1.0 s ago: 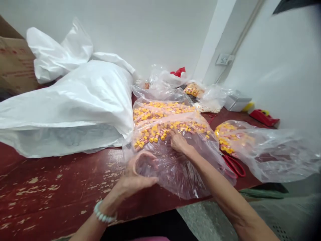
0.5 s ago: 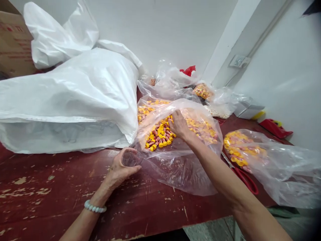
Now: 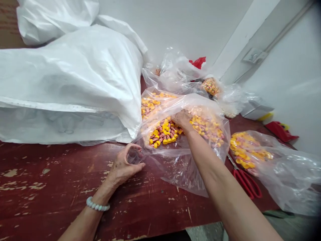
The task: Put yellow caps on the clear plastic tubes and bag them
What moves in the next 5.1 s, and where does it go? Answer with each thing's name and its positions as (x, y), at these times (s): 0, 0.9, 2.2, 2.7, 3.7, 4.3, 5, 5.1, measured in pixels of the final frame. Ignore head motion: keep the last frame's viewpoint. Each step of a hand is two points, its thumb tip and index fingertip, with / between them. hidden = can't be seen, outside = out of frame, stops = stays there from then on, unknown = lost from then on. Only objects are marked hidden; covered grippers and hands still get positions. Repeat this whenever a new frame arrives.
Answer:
bunch of clear plastic tubes: (134, 156) (130, 156) (127, 208) (133, 203) (140, 211) (139, 201) (145, 211) (148, 213)
large clear bag of yellow caps: (182, 134) (184, 142) stops
yellow cap with red-striped insert: hidden hidden (143, 210) (145, 205) (155, 207) (157, 206) (160, 206) (163, 209)
yellow cap with red-striped insert: hidden hidden hidden hidden (145, 203) (140, 197) (149, 213) (151, 215)
yellow cap with red-striped insert: hidden hidden hidden hidden hidden hidden (173, 181) (164, 206)
left hand: (145, 164)/(141, 151) (145, 164)/(137, 149) (146, 229)/(135, 196) (148, 226)/(141, 193) (157, 233)/(147, 199) (153, 222)/(148, 197) (158, 226)/(151, 201) (160, 229)/(154, 202)
right hand: (173, 113)/(177, 111) (173, 138)/(173, 133) (147, 220)/(149, 193) (138, 240)/(136, 205) outside/(154, 191) (139, 232)/(142, 188) (179, 185)/(171, 173) (172, 207)/(156, 196)

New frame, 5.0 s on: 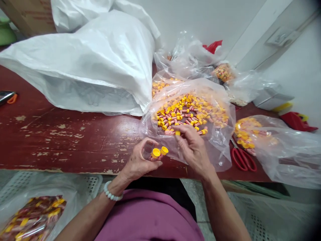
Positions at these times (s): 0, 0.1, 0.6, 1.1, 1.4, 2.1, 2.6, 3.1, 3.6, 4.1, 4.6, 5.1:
bunch of clear plastic tubes: (153, 153) (155, 154) (152, 153) (148, 149) (149, 150) (155, 158) (153, 159) (152, 154) (153, 153) (152, 155) (147, 153) (133, 159)
yellow cap with red-striped insert: (164, 151) (166, 153) (161, 151) (157, 148) (158, 148) hidden hidden hidden hidden hidden hidden hidden
yellow cap with red-striped insert: (156, 154) (157, 155) (154, 153) (148, 148) (149, 150) hidden hidden hidden hidden hidden hidden hidden
yellow cap with red-striped insert: (175, 133) (167, 142) (155, 146) (151, 144) (151, 145) hidden hidden hidden hidden hidden hidden hidden
yellow cap with red-striped insert: hidden hidden hidden hidden hidden hidden hidden hidden (164, 149) (159, 157) hidden hidden
left hand: (162, 162)/(158, 148) (163, 164)/(160, 148) (162, 165)/(157, 148) (159, 159)/(153, 146) (159, 159)/(151, 145) (159, 165)/(159, 151) (160, 170)/(158, 156) (157, 163)/(153, 153) (157, 162)/(154, 154) (158, 164)/(155, 155) (158, 169)/(156, 155) (145, 175)/(143, 166)
right hand: (179, 136)/(174, 128) (173, 145)/(162, 135) (151, 171)/(152, 140) (149, 169)/(152, 134) (178, 130)/(176, 127) (160, 153)/(150, 149) (144, 186)/(145, 151) (171, 132)/(170, 127) (169, 146)/(163, 144) (158, 168)/(150, 150) (145, 174)/(148, 143) unknown

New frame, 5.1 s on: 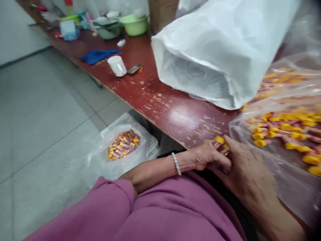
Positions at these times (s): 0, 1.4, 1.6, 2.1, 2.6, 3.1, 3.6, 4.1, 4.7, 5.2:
bunch of clear plastic tubes: hidden hidden hidden hidden (203, 84) (180, 77) (199, 102) (208, 122) (207, 119) (204, 112)

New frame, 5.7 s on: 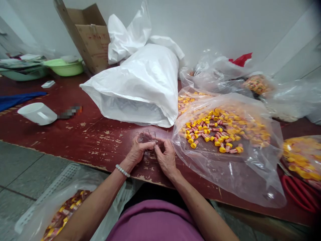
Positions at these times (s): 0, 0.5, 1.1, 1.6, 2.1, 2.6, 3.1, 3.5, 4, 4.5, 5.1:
bunch of clear plastic tubes: (148, 141) (150, 141) (144, 143) (154, 146) (154, 144) (167, 162) (167, 161) (165, 157) (170, 160) (173, 163) (173, 161)
yellow cap with red-striped insert: hidden hidden hidden hidden hidden (187, 157) (177, 162) (172, 157) (177, 160) (179, 165) (180, 161)
yellow cap with red-striped insert: hidden hidden hidden hidden hidden hidden hidden hidden (192, 149) (177, 160) (173, 156)
left hand: (155, 144)/(150, 137) (156, 144)/(154, 133) (147, 137)/(146, 130) (161, 155)/(160, 140) (164, 153)/(159, 143) (175, 170)/(175, 160) (175, 172)/(174, 162) (177, 168)/(170, 155) (174, 169)/(175, 159) (175, 172)/(178, 162) (177, 169)/(178, 162)
right hand: (157, 145)/(155, 138) (158, 146)/(155, 138) (149, 154)/(150, 151) (159, 145)/(158, 139) (192, 142)/(196, 140) (193, 158)/(186, 152) (187, 169)/(176, 163) (195, 140)/(195, 137) (198, 150)/(191, 145) (188, 168)/(177, 161) (226, 149)/(223, 146)

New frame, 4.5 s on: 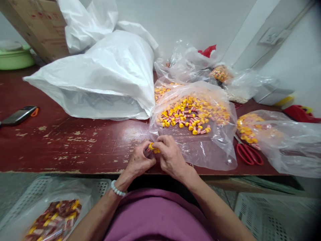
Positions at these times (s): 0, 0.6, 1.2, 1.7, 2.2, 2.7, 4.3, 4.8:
bunch of clear plastic tubes: (150, 151) (150, 149) (152, 150) (150, 148) (156, 148) (156, 149) (120, 173) (38, 240)
yellow cap with red-striped insert: hidden hidden hidden hidden (165, 136) (160, 148) hidden hidden
left hand: (153, 158)/(155, 149) (154, 156)/(154, 149) (155, 158)/(155, 151) (154, 155)/(154, 147) (158, 155)/(159, 148) (161, 154)/(161, 149) (127, 185)/(124, 179) (51, 225)/(46, 228)
right hand: (161, 152)/(151, 148) (196, 131)/(194, 129) (169, 151)/(159, 145) (195, 127)/(196, 124) (166, 136)/(167, 132) (157, 150)/(150, 148) (112, 187)/(108, 161) (126, 164)/(124, 159)

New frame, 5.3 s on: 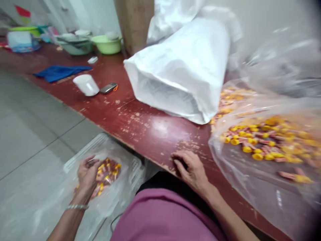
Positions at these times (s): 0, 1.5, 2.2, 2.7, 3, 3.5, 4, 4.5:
bunch of clear plastic tubes: hidden hidden (187, 122) (186, 124) (185, 125) (192, 128) (190, 131) (188, 131)
right hand: (178, 159)/(174, 155) (186, 142)/(183, 137) (194, 136)/(192, 128) (192, 131)/(191, 125) unknown

